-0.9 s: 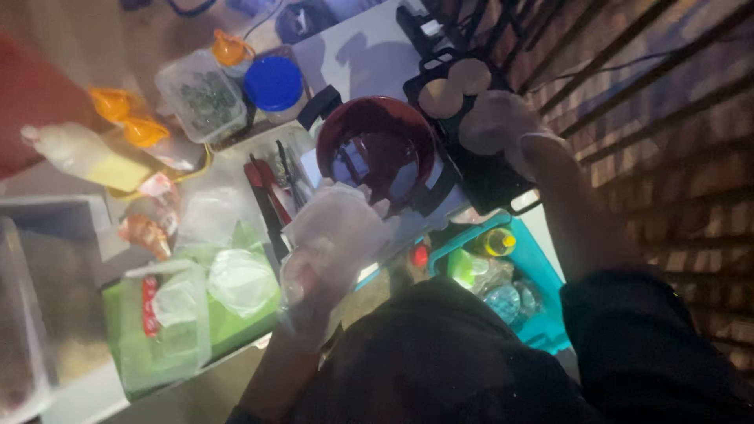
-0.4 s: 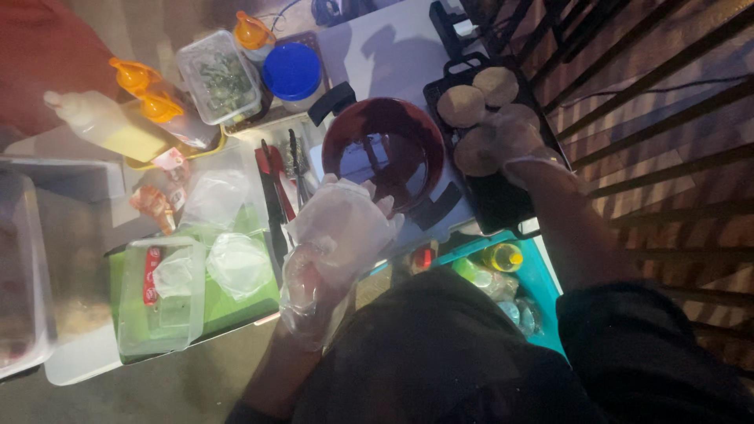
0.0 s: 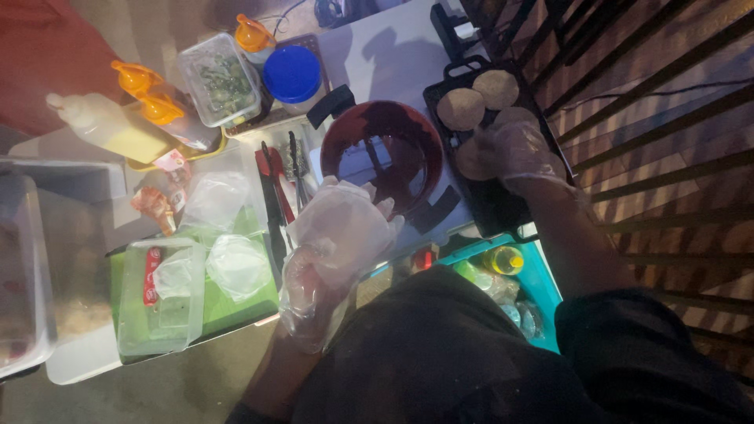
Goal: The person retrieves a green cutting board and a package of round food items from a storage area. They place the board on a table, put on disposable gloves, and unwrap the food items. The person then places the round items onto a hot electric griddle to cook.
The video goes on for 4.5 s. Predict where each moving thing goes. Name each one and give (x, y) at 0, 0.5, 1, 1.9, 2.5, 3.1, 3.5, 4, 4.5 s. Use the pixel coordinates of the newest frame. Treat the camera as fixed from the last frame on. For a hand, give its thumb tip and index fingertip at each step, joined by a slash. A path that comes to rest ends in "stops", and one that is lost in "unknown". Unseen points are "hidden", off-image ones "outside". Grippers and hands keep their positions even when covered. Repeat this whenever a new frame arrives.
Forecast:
round beige patty: (345, 228) (345, 232) (351, 228) (366, 229) (330, 247) (334, 250) (325, 250) (237, 295) (111, 350)
translucent plastic wrapper sheet: (344, 223) (344, 226) (350, 222) (365, 223) (330, 241) (332, 244) (325, 244) (241, 271) (257, 220)
left hand: (327, 242)/(331, 181) (328, 242)/(333, 187) (328, 236)/(342, 180) (339, 235)/(356, 180) (305, 228)/(321, 196) (290, 234)/(324, 193) (274, 252)/(311, 214) (177, 308)/(210, 260) (65, 368)/(102, 310)
right hand: (483, 159)/(491, 130) (509, 121)/(509, 92) (518, 105)/(536, 99) (516, 156)/(507, 132) (500, 157)/(506, 140) (462, 150)/(473, 125) (359, 223)/(345, 189) (265, 264)/(254, 254) (247, 216)/(252, 203)

